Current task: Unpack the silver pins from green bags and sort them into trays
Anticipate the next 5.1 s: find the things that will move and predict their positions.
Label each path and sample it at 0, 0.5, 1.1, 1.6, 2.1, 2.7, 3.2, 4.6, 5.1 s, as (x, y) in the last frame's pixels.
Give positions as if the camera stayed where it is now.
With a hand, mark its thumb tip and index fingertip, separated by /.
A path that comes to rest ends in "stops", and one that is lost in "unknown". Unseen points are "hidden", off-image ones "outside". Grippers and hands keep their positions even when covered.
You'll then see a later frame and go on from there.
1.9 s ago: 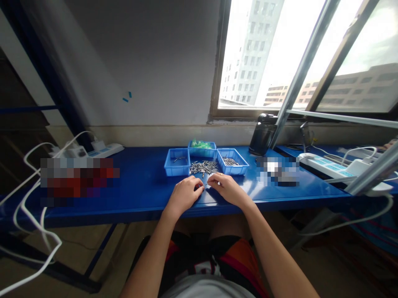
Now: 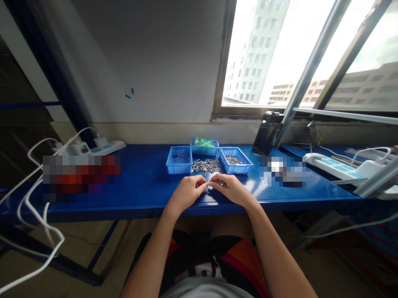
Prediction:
left hand: (209, 183)/(209, 188) (206, 179)/(208, 184) (205, 179)/(206, 184) (204, 180)/(207, 184) (209, 183)/(212, 183) (209, 185)/(210, 187) (212, 182)/(212, 185) (206, 180)/(208, 182) (201, 177)/(201, 182)
right hand: (211, 183)/(211, 186) (214, 179)/(212, 181) (215, 177)/(213, 180) (214, 180)/(213, 182) (212, 183)/(210, 186) (214, 179)/(212, 185) (214, 180)/(211, 183) (214, 178)/(213, 180) (234, 154)/(234, 154)

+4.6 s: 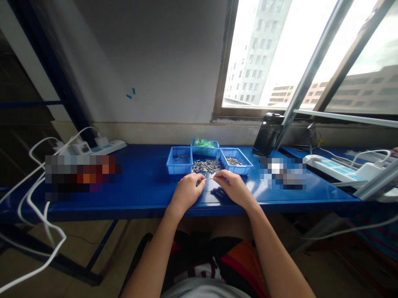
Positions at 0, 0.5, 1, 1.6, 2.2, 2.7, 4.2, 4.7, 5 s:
left hand: (206, 181)/(208, 182) (201, 178)/(201, 182) (200, 177)/(201, 182) (203, 180)/(204, 175) (204, 180)/(206, 184) (212, 183)/(214, 180) (206, 182)/(207, 185) (209, 182)/(211, 181) (211, 183)/(213, 183)
right hand: (214, 179)/(213, 181) (234, 155)/(234, 154) (205, 175)/(206, 178) (215, 181)/(211, 181) (214, 183)/(212, 184) (211, 182)/(209, 187) (214, 179)/(211, 180) (211, 182)/(209, 185) (212, 182)/(210, 183)

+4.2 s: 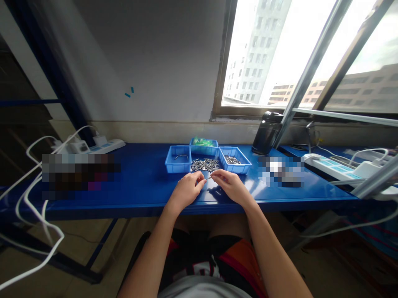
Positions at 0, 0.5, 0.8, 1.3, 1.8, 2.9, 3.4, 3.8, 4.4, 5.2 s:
left hand: (205, 181)/(205, 184) (208, 180)/(210, 180) (209, 181)/(211, 182) (209, 182)/(208, 187) (208, 179)/(206, 183) (209, 182)/(213, 180) (212, 187)/(217, 177) (207, 178)/(212, 177) (205, 181)/(207, 183) (207, 185)/(208, 188)
right hand: (213, 177)/(210, 178) (210, 181)/(207, 184) (210, 181)/(208, 182) (211, 181)/(209, 183) (213, 178)/(210, 181) (210, 183)/(207, 186) (211, 182)/(207, 185) (211, 181)/(209, 184) (213, 178)/(213, 180) (213, 180)/(210, 180)

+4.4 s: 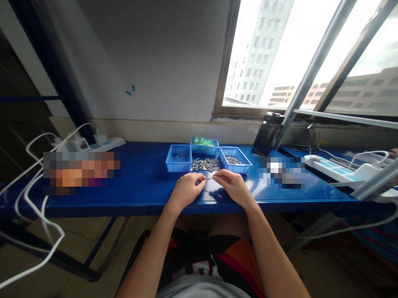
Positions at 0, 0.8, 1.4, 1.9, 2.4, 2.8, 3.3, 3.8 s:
silver pin: (210, 178) (210, 180) (211, 181) (209, 177) (234, 157) hidden hidden hidden
right hand: (214, 178)/(213, 180) (214, 179)/(210, 180) (212, 181)/(209, 185) (213, 178)/(212, 180) (236, 156)/(234, 157) (213, 169)/(211, 167) (212, 172)/(209, 172) (213, 170)/(211, 174)

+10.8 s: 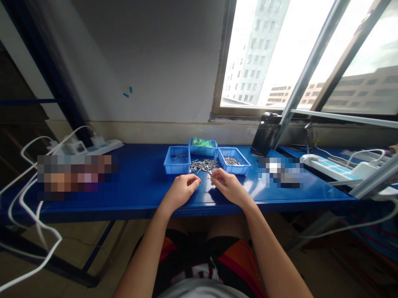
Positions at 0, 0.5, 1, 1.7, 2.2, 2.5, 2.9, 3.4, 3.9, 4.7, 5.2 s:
silver pin: (210, 175) (210, 174) (211, 174) (209, 180) (206, 184) (206, 183) (205, 183) (205, 180) (206, 178) (209, 176) (211, 173)
left hand: (201, 180)/(203, 187) (202, 180)/(202, 188) (202, 180)/(201, 188) (201, 179)/(201, 186) (206, 186)/(206, 187) (202, 185)/(203, 186) (204, 185)/(204, 188) (203, 180)/(202, 187) (202, 179)/(201, 185) (209, 190)/(210, 175) (214, 190)/(212, 169)
right hand: (212, 179)/(211, 180) (212, 179)/(211, 181) (212, 178)/(213, 186) (209, 184)/(209, 186) (207, 188)/(207, 190) (207, 184)/(208, 189) (207, 184)/(207, 186) (210, 179)/(210, 185) (211, 179)/(209, 183) stops

